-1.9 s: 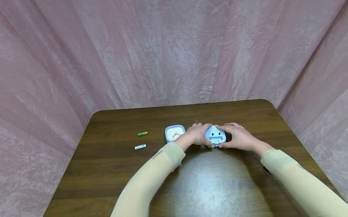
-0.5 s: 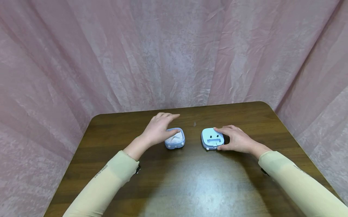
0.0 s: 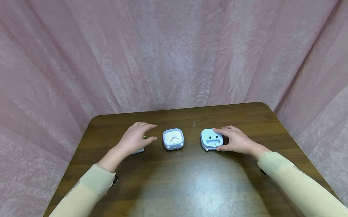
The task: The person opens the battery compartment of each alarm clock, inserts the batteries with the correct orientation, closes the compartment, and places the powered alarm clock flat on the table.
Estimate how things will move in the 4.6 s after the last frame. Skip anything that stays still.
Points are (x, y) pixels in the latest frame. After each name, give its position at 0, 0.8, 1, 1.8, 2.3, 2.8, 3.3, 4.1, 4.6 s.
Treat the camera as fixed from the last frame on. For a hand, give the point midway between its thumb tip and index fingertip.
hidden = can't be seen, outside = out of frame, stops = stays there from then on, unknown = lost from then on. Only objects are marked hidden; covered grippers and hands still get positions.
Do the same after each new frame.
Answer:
white battery: (139, 151) (140, 151) (140, 150) (141, 149) (141, 149) (141, 149) (145, 142) (163, 133) (186, 130)
left hand: (155, 132) (141, 148) (141, 150) (142, 150) (142, 150) (141, 150) (145, 144) (163, 134) (185, 132)

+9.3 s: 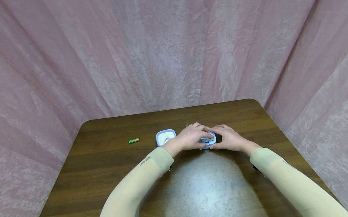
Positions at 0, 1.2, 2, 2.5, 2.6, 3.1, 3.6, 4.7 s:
left hand: (209, 141) (207, 142) (207, 143) (203, 136) stops

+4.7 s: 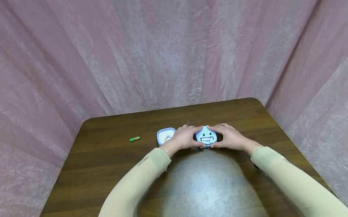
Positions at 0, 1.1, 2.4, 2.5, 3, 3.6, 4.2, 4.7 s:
right hand: (207, 135) (206, 135) (210, 134) (212, 134) (220, 133) (232, 134) stops

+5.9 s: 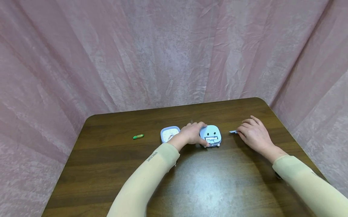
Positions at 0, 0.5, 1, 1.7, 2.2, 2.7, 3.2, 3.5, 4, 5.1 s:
light blue battery cover: (233, 131) (228, 131) (216, 136) (212, 139) stops
right hand: (235, 132) (230, 131) (219, 135) (215, 138) (213, 139) (212, 139) (211, 140) (211, 140) (212, 139) (215, 133)

